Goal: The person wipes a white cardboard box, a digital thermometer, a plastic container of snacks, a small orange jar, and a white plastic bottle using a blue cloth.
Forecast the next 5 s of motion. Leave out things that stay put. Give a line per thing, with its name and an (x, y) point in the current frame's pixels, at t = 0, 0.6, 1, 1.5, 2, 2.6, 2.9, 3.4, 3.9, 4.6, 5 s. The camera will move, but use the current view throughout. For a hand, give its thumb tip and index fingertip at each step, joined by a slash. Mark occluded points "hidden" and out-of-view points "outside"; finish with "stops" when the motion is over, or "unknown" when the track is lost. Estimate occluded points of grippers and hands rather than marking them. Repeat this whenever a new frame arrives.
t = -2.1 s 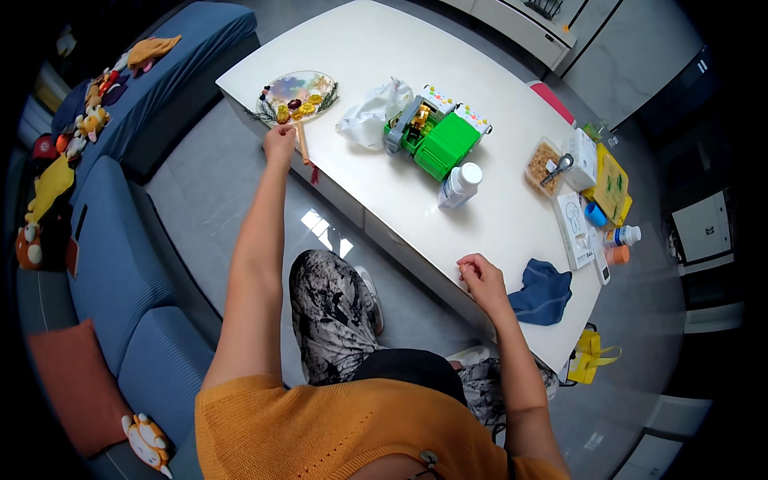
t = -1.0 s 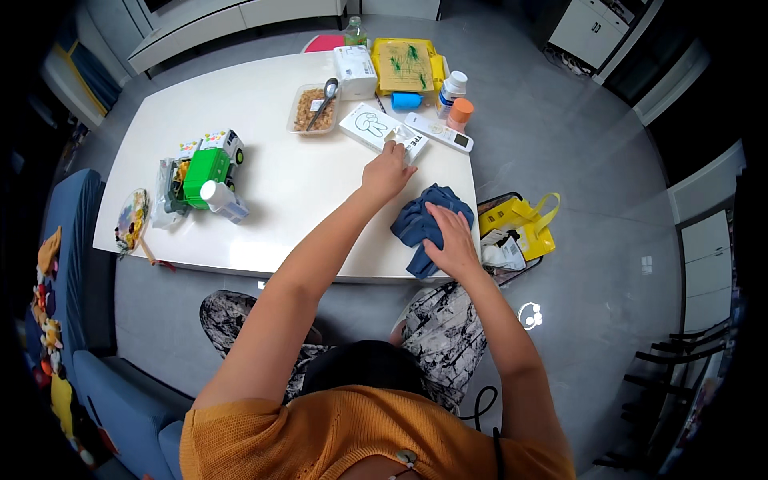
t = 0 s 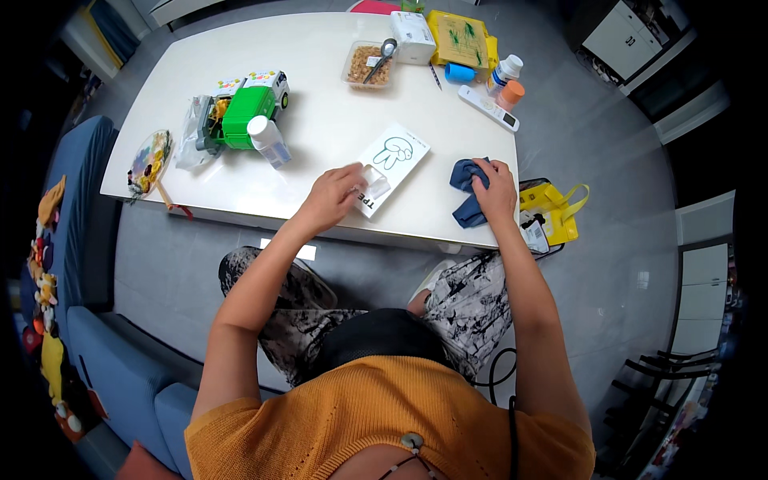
blue cloth: (475, 191) (374, 176) (410, 162) (412, 160) (442, 187) (436, 166) (454, 171) (446, 156) (532, 202) (366, 200) (522, 217)
white cardboard glove box with rabbit drawing: (388, 167) (394, 172) (382, 178) (384, 176) (385, 173) (384, 175) (348, 158) (348, 152) (387, 150) (326, 153) (357, 173)
left hand: (356, 201)/(360, 180) (370, 218)/(352, 170) (368, 220)/(354, 170) (367, 217)/(353, 169) (367, 218)/(353, 168) (364, 217)/(349, 170) (337, 202)/(316, 166) (339, 196)/(314, 164) (369, 191)/(349, 152) (318, 202)/(286, 163) (338, 214)/(316, 173)
right hand: (474, 180)/(472, 161) (374, 178)/(365, 161) (414, 159)/(406, 142) (418, 155)/(408, 136) (445, 173)/(438, 163) (441, 158)/(436, 150) (458, 162)/(455, 153) (441, 170)/(439, 153) (537, 197)/(537, 189) (374, 217)/(364, 198) (531, 215)/(532, 203)

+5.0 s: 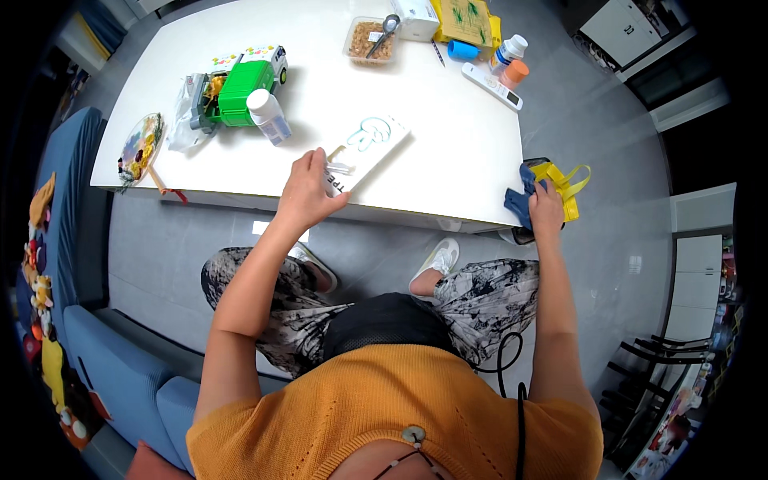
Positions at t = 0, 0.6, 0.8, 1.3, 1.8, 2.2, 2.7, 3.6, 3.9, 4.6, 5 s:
blue cloth: (526, 196) (385, 144) (403, 137) (438, 150) (466, 161) (448, 181) (418, 154) (447, 148) (423, 156) (411, 157) (439, 189)
white cardboard glove box with rabbit drawing: (362, 148) (390, 169) (387, 168) (389, 164) (400, 164) (389, 156) (379, 152) (373, 156) (373, 154) (372, 165) (375, 164)
left hand: (342, 192)/(318, 150) (365, 201)/(345, 148) (367, 202)/(346, 151) (366, 199)/(344, 154) (361, 200)/(353, 148) (342, 155)/(341, 118) (390, 208)/(376, 152) (344, 184)/(353, 153) (368, 197)/(351, 145) (349, 202)/(355, 151) (345, 201)/(355, 150)
right hand: (534, 194)/(536, 182) (386, 151)/(369, 136) (407, 143)/(391, 131) (444, 149)/(449, 132) (469, 155)/(466, 138) (449, 183)/(440, 160) (421, 147)/(414, 120) (454, 139)/(454, 122) (426, 156)/(416, 126) (419, 171)/(402, 136) (449, 187)/(434, 158)

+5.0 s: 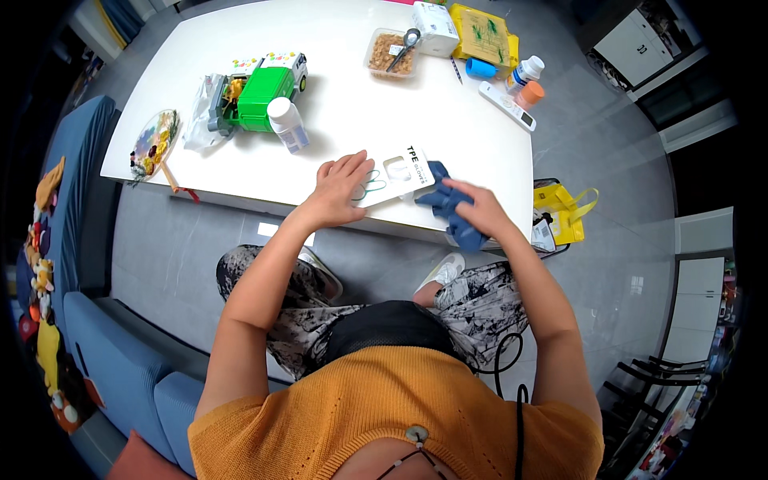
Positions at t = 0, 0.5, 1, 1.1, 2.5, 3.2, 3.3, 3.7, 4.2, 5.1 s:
blue cloth: (451, 205) (445, 199) (434, 184) (431, 200) (514, 196) (442, 220) (437, 191) (409, 158) (403, 155) (408, 173)
white cardboard glove box with rabbit drawing: (390, 178) (388, 173) (393, 173) (392, 172) (396, 167) (374, 178) (376, 176) (382, 184) (381, 184) (349, 163)
left hand: (358, 211)/(371, 162) (364, 208)/(368, 160) (383, 220)/(383, 171) (384, 218)/(379, 169) (343, 175)/(366, 167) (380, 191)/(362, 157) (379, 195)/(362, 156) (370, 201)/(373, 163) (371, 200)/(375, 162) (335, 178)/(342, 146)
right hand: (460, 205)/(448, 174) (447, 190)/(435, 167) (430, 178)/(424, 153) (427, 200)/(417, 172) (529, 191)/(535, 169) (443, 206)/(426, 187) (439, 189)/(430, 169) (404, 149)/(399, 134) (409, 161)/(385, 146) (395, 196)/(382, 173)

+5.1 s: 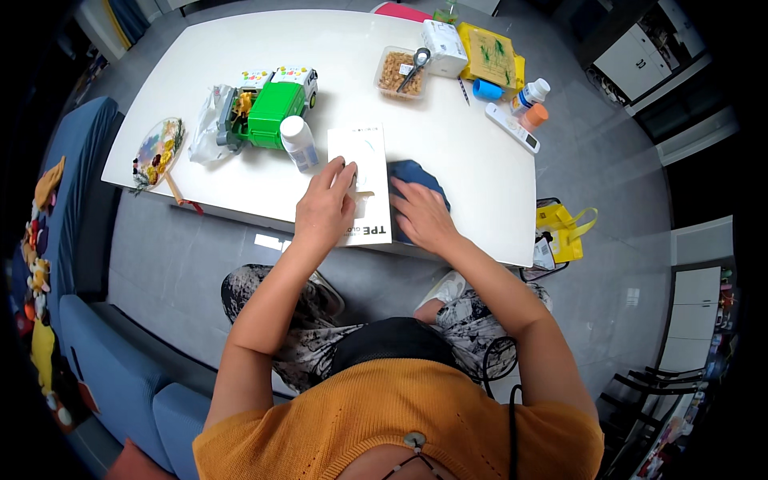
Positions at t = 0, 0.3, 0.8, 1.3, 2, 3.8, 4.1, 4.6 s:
blue cloth: (415, 194) (412, 141) (498, 162) (511, 218) hidden (458, 212) (491, 158) (512, 183)
white cardboard glove box with rabbit drawing: (360, 185) (358, 185) (366, 184) (354, 195) (340, 178) (329, 160) stops
left hand: (344, 199)/(352, 167) (340, 198)/(350, 169) (346, 192)/(357, 166) (340, 199)/(346, 176) (325, 184)/(335, 163) (375, 183)/(390, 164) (390, 180)/(408, 166) (378, 164)/(390, 149)
right hand: (401, 217)/(389, 194) (404, 156)/(399, 134) (486, 168)/(494, 151) (506, 221)/(511, 202) unknown

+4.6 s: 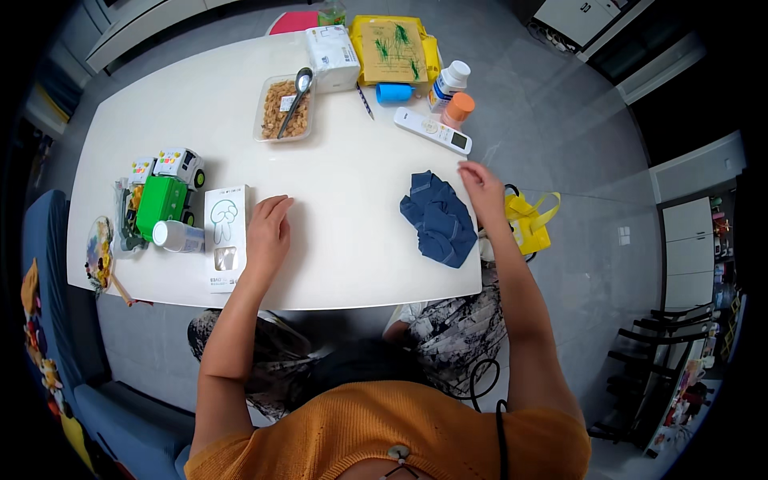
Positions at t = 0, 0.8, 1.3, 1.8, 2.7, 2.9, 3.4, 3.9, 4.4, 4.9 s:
blue cloth: (439, 217) (439, 217) (439, 217) (439, 217) (439, 217) (439, 217) (377, 238) (397, 149) (463, 183) (486, 219)
white remote-like device with digital display: (433, 131) (419, 141) (248, 243) (237, 233) (220, 238) stops
left hand: (282, 220)/(290, 201) (311, 235)/(315, 223) (323, 269)/(324, 261) (267, 279)/(265, 271) (226, 271)/(214, 264) (218, 264)/(209, 258) (277, 229)/(276, 223) (294, 218)/(295, 209) (294, 222)/(294, 215) (235, 258)/(215, 240)
right hand: (458, 177)/(462, 165) (437, 168)/(451, 158) (293, 217)/(261, 192) (271, 198)/(239, 182) (266, 205)/(244, 173) (342, 202)/(325, 173) (389, 252)/(378, 228) (389, 155)/(396, 137) (462, 187)/(473, 171) (484, 215)/(496, 200)

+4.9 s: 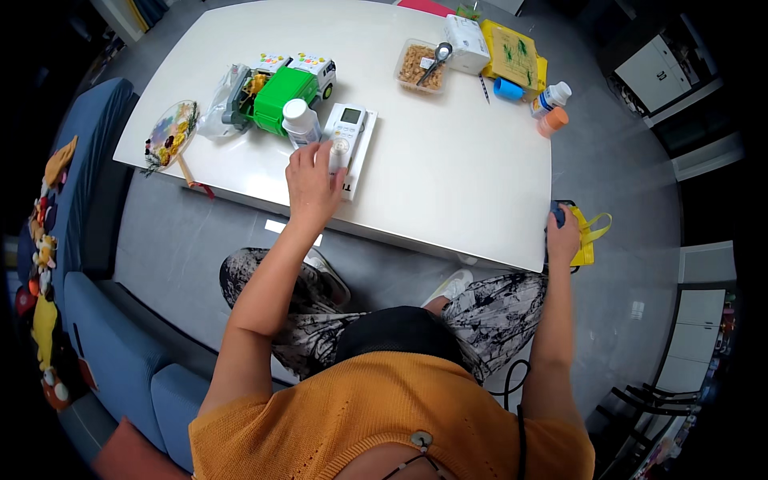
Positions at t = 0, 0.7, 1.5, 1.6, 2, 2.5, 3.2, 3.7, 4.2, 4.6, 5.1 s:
blue cloth: (558, 215) (449, 192) (495, 218) (496, 217) (517, 204) (518, 209) (473, 194) (467, 182) (485, 198) (469, 179) (464, 228)
white remote-like device with digital display: (343, 140) (352, 144) (443, 174) (444, 178) (460, 188) (449, 196) (432, 195) (434, 195) (435, 194) (433, 195) (430, 185)
left hand: (342, 171)/(333, 145) (352, 183)/(328, 163) (426, 213)/(413, 187) (430, 219)/(417, 193) (424, 192)/(443, 177) (431, 167)/(454, 156) (408, 211)/(405, 178) unknown
right hand: (553, 215)/(565, 206) (460, 224)/(463, 179) (489, 253)/(497, 206) (485, 246)/(493, 204) (502, 215)/(512, 188) (498, 236)/(503, 199) (454, 207)/(453, 185) (457, 189)/(456, 172) (477, 212)/(473, 192) (459, 191)/(453, 175) (455, 233)/(460, 216)

